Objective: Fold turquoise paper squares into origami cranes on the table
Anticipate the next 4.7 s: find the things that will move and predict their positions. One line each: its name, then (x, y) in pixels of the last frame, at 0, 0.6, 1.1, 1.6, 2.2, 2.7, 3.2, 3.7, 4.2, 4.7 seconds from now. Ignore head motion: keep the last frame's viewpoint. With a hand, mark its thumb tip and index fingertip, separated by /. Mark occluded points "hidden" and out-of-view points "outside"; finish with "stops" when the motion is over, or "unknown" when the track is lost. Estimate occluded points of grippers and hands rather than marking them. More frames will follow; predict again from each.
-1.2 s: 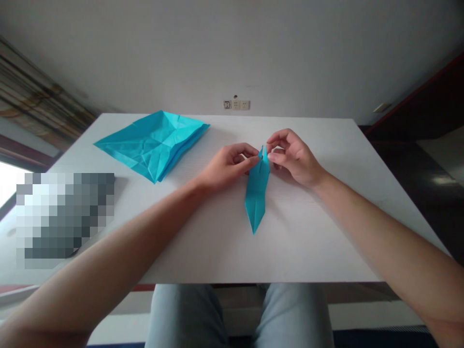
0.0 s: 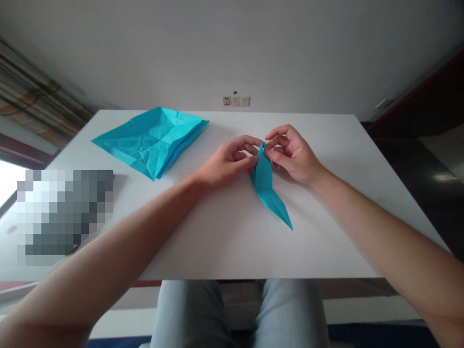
narrow folded turquoise origami piece: (265, 184) (270, 180) (270, 182) (273, 180) (276, 180) (274, 181) (273, 182) (275, 184) (278, 180) (275, 178)
left hand: (265, 162)/(263, 150) (263, 163)/(255, 151) (265, 158)/(254, 152) (265, 155)/(260, 146) (266, 165)/(257, 157) (266, 159)/(253, 154) (264, 161)/(256, 153) stops
right hand: (262, 153)/(268, 141) (256, 173)/(263, 170) (258, 174)/(258, 169) (260, 167)/(255, 165) (264, 162)/(265, 170) (262, 164)/(264, 168) (263, 166)/(264, 165) (263, 166)/(263, 161) (263, 162)/(268, 157) (265, 157)/(272, 154)

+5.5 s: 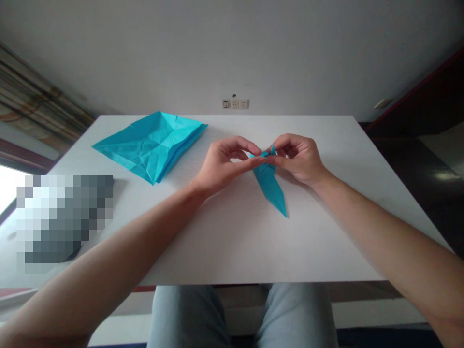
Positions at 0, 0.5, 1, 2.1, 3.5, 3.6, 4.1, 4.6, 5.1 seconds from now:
narrow folded turquoise origami piece: (267, 180) (269, 179) (263, 179) (265, 186) (273, 187) (273, 187) (277, 184) stops
right hand: (261, 162)/(271, 155) (261, 161)/(269, 156) (263, 162)/(267, 156) (259, 170)/(266, 168) (262, 169)/(263, 169) (262, 171)/(263, 169) (262, 164)/(269, 164) (263, 163)/(273, 163) (262, 163)/(274, 163)

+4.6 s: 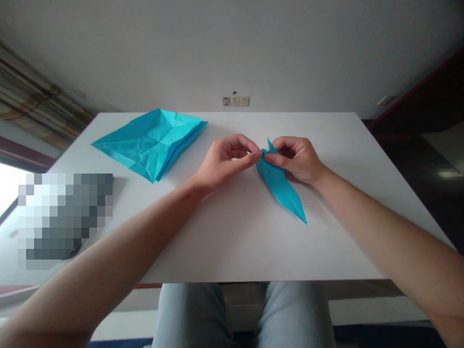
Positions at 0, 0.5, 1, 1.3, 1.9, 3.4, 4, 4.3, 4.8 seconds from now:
narrow folded turquoise origami piece: (277, 182) (277, 180) (275, 180) (276, 179) (271, 179) (261, 186) (262, 182) (264, 178) (260, 180)
left hand: (269, 160)/(256, 156) (267, 158)/(255, 155) (267, 158)/(256, 151) (268, 164)/(257, 156) (271, 159)/(257, 161) (263, 154)/(253, 148) (264, 164)/(256, 143) (266, 161)/(256, 150) (267, 158)/(257, 157)
right hand: (263, 161)/(273, 161) (262, 160)/(274, 161) (262, 160)/(267, 156) (262, 157)/(268, 155) (262, 159)/(268, 156) (255, 177)/(264, 167) (259, 160)/(268, 161) (263, 158)/(269, 153) (267, 153)/(268, 142)

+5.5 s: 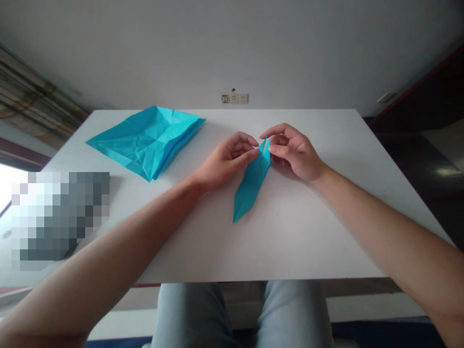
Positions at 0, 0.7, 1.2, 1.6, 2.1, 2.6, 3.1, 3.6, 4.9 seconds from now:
narrow folded turquoise origami piece: (254, 177) (251, 174) (253, 174) (250, 168) (254, 169) (257, 171) (260, 169) (264, 171) (270, 175)
right hand: (265, 148)/(262, 140) (261, 150)/(264, 142) (263, 151)/(266, 135) (264, 159)/(264, 138) (262, 159)/(264, 139) (265, 150)/(262, 137) (262, 151)/(259, 140) (260, 159)/(258, 146) (257, 165)/(258, 158)

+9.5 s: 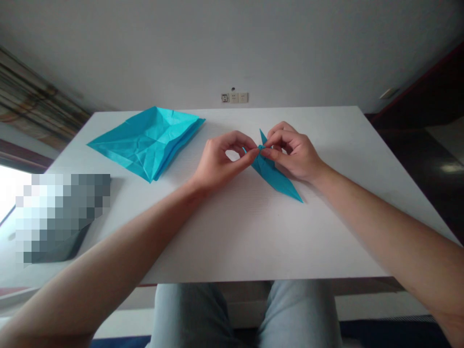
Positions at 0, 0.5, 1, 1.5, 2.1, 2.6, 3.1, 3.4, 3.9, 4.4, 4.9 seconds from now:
narrow folded turquoise origami piece: (271, 171) (270, 174) (269, 174) (267, 174) (268, 170) (272, 170) (266, 173) (265, 174) (257, 170) (256, 169) (252, 168)
right hand: (261, 160)/(264, 152) (258, 162)/(265, 156) (260, 165)/(264, 156) (262, 165)/(265, 155) (263, 159)/(264, 149) (264, 155)/(266, 148) (263, 161)/(266, 149) (258, 165)/(263, 146) (262, 161)/(267, 151) (261, 163)/(265, 151) (259, 163)/(264, 138)

